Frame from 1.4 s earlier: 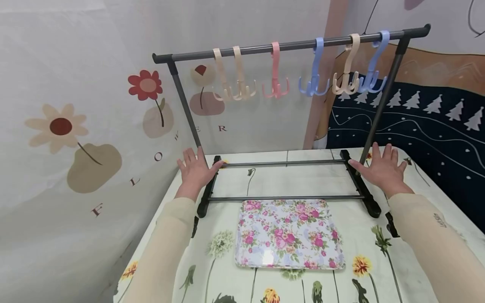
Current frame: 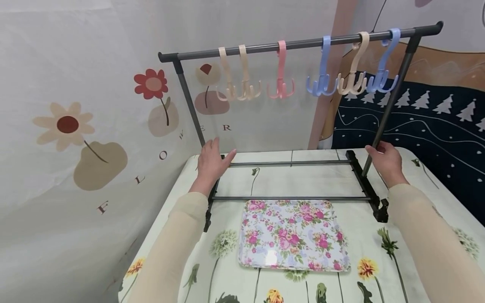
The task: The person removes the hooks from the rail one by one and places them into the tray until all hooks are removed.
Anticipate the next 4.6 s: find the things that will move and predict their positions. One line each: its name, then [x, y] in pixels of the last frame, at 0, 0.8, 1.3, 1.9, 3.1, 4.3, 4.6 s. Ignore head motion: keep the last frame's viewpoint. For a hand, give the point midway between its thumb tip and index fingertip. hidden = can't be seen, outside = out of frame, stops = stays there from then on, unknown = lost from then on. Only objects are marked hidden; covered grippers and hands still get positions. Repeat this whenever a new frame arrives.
left hand: [219, 144] [222, 137] [218, 130] [210, 112] [218, 68] stops

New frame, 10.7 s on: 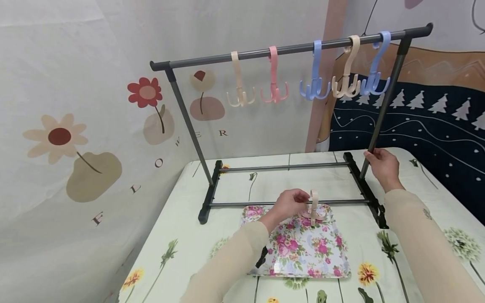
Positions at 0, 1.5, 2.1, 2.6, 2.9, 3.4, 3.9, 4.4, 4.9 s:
beige plastic hook: [239, 79] [239, 79] [239, 79] [239, 79] [238, 75] [238, 76] [238, 75] [234, 71] [233, 66]
left hand: [303, 202] [218, 123] [217, 93] [225, 77] [231, 73] [232, 74] [233, 75] [231, 71] [229, 67]

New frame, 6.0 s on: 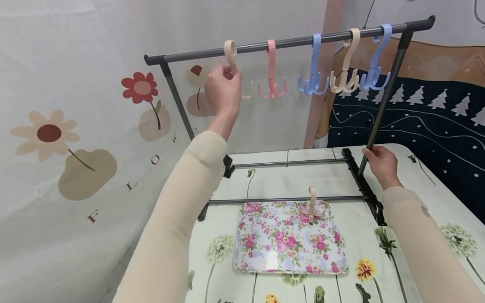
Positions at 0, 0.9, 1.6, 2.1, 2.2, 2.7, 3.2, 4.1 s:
beige plastic hook: [233, 67] [239, 105] [250, 132] [265, 152] [266, 157] [274, 173] [282, 189] [286, 204]
left hand: [230, 67] [235, 104] [245, 130] [260, 150] [262, 155] [271, 171] [279, 187] [282, 200]

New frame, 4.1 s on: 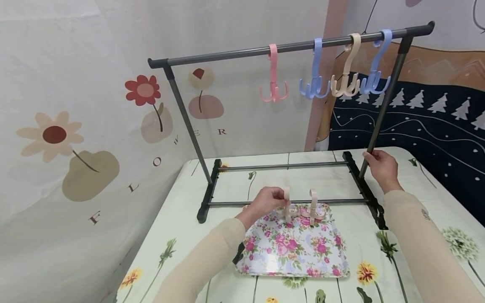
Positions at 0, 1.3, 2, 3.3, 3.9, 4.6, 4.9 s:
left hand: [283, 202] [263, 175] [252, 130] [266, 71] [270, 67] [268, 72] [269, 72]

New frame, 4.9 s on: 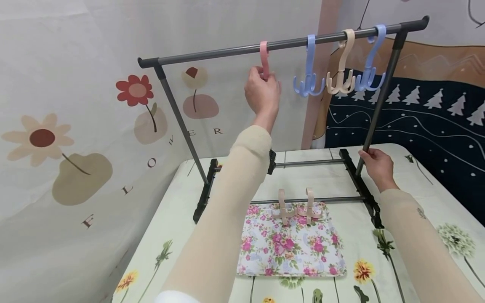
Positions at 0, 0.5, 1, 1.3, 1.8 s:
pink plastic hook: [265, 69] [259, 68] [254, 63] [255, 62] [259, 59]
left hand: [262, 70] [257, 70] [251, 63] stops

